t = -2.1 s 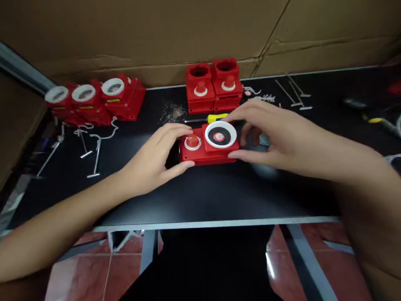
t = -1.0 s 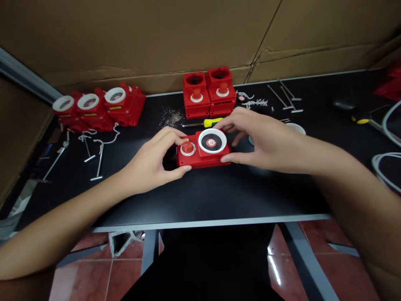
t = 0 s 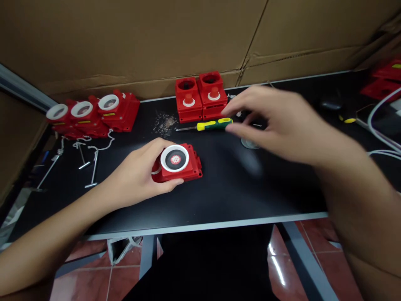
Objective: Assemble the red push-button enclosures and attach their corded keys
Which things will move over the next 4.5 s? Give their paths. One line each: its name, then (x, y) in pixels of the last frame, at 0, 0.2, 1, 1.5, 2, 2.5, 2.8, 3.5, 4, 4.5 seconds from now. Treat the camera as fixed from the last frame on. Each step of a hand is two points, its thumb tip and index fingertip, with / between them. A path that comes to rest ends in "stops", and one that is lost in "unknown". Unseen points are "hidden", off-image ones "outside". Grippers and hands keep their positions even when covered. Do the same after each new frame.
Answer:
small silver screw: (256, 125) (256, 125) (256, 125) (256, 125) (257, 124) (227, 134) (219, 144) (197, 168) (196, 170) (195, 173)
left hand: (185, 181)/(175, 158) (183, 181)/(175, 158) (182, 180)/(179, 155) (180, 179)/(178, 145) (180, 176)/(178, 146) (180, 173)/(179, 152) (182, 173)/(182, 154) (182, 174)/(183, 154) (182, 174)/(185, 154) (180, 174)/(184, 160)
right hand: (223, 130)/(217, 125) (267, 88)/(262, 90) (279, 103)/(271, 110) (261, 124)/(263, 128) (258, 125)/(259, 130) (231, 136)/(235, 137) (208, 163)/(201, 171) (200, 172)/(197, 178) (200, 173)/(197, 179) (198, 174)/(196, 181)

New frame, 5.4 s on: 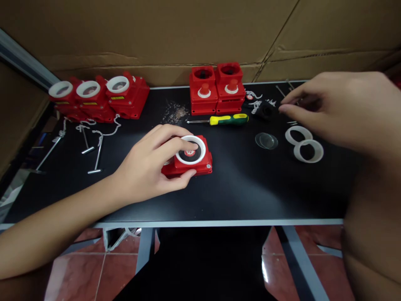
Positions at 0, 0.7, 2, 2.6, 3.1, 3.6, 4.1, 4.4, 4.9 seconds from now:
green and yellow screwdriver: (223, 120) (266, 100) (265, 112) (254, 111) (240, 123) (234, 118) (255, 116) (250, 104) (240, 106)
right hand: (276, 111)/(283, 113) (247, 106)/(257, 97) (243, 137)/(245, 103) (225, 141)/(223, 108) (203, 172)/(214, 146) (208, 176)/(223, 143) (216, 169)/(231, 134) (225, 155)/(217, 132) (205, 164)/(223, 138)

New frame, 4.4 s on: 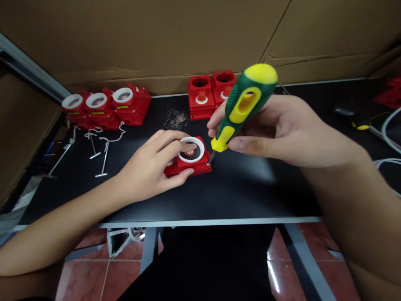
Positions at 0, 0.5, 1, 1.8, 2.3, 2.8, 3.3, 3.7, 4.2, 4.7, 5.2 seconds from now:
green and yellow screwdriver: (238, 110) (229, 112) (231, 108) (245, 121) (232, 116) (242, 116) (236, 117) (233, 121) (236, 122) (236, 123) (226, 114)
right hand: (220, 155)/(211, 135) (201, 162)/(217, 140) (214, 147)/(217, 126) (208, 178)/(233, 136) (212, 165)/(217, 141) (206, 172)/(214, 145) (214, 170)/(222, 142) (214, 171)/(221, 142) (210, 183)/(216, 142) (211, 174)/(226, 138) (201, 169)/(230, 121)

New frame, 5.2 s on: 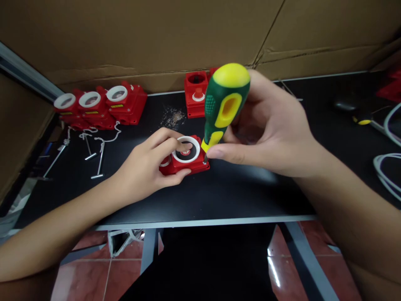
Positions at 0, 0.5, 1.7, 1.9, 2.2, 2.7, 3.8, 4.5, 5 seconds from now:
green and yellow screwdriver: (221, 111) (225, 114) (229, 118) (229, 119) (231, 114) (229, 114) (233, 115) (234, 115) (229, 113)
left hand: (184, 166)/(186, 154) (184, 166)/(186, 154) (183, 167)/(189, 149) (184, 167)/(189, 150) (184, 167)/(189, 148) stops
right hand: (195, 169)/(225, 118) (202, 170)/(213, 136) (204, 181)/(218, 144) (197, 179)/(219, 137) (210, 165)/(210, 136) (201, 175)/(218, 131) (198, 172)/(216, 143) (208, 159)/(214, 146) (196, 169)/(212, 134)

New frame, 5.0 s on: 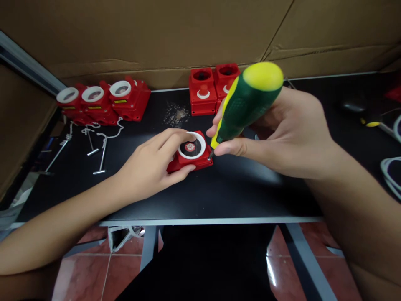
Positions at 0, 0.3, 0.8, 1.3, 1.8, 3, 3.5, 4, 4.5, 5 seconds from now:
green and yellow screwdriver: (239, 110) (247, 110) (242, 111) (245, 109) (242, 109) (242, 105) (240, 103) (238, 101) (247, 98) (311, 22)
right hand: (203, 167)/(220, 131) (221, 150)/(217, 128) (208, 167)/(236, 125) (219, 150)/(225, 129) (203, 160)/(231, 125) (195, 160)/(227, 129) (186, 152)/(242, 128) (183, 148)/(241, 122) (196, 130)/(237, 115) (268, 42)/(302, 51)

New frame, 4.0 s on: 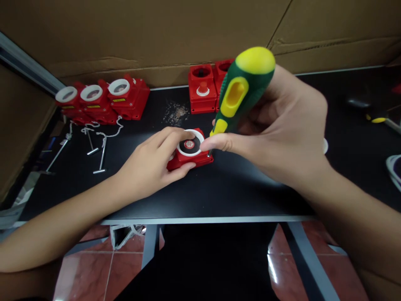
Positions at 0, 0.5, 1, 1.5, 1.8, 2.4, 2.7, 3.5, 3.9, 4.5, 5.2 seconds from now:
red push-button enclosure with white ring: (189, 150) (187, 149) (189, 152) (196, 168) (193, 160) (185, 142) (184, 143) (187, 146) (188, 147) (192, 157) (191, 157)
green and yellow screwdriver: (236, 97) (246, 94) (313, 13) (295, 86) (287, 89) (286, 95) (294, 83) (221, 121) (222, 123) (280, 62) (266, 70)
small silver screw: (209, 156) (207, 153) (209, 158) (217, 182) (213, 171) (202, 152) (201, 153) (206, 157) (207, 157) (211, 171) (210, 171)
small silver screw: hidden hidden hidden (291, 117) (291, 117) (291, 117) (276, 119) (206, 129) (210, 135) (216, 144) (220, 145)
left hand: (187, 162)/(191, 141) (186, 159)/(189, 141) (188, 162)/(194, 146) (193, 178)/(204, 161) (189, 168)/(201, 150) (183, 154)/(191, 130) (185, 157)/(189, 132) (190, 162)/(193, 137) (196, 166)/(191, 127) (198, 176)/(198, 139) (200, 177)/(198, 139)
right hand: (181, 146)/(240, 119) (194, 128)/(236, 112) (268, 35)/(303, 44) (275, 96)/(304, 98) (274, 95)/(279, 92) (275, 109)/(292, 107) (276, 103)/(297, 102) (210, 133)/(216, 132) (211, 135)/(218, 131) (259, 55)/(253, 97) (224, 85)/(235, 100)

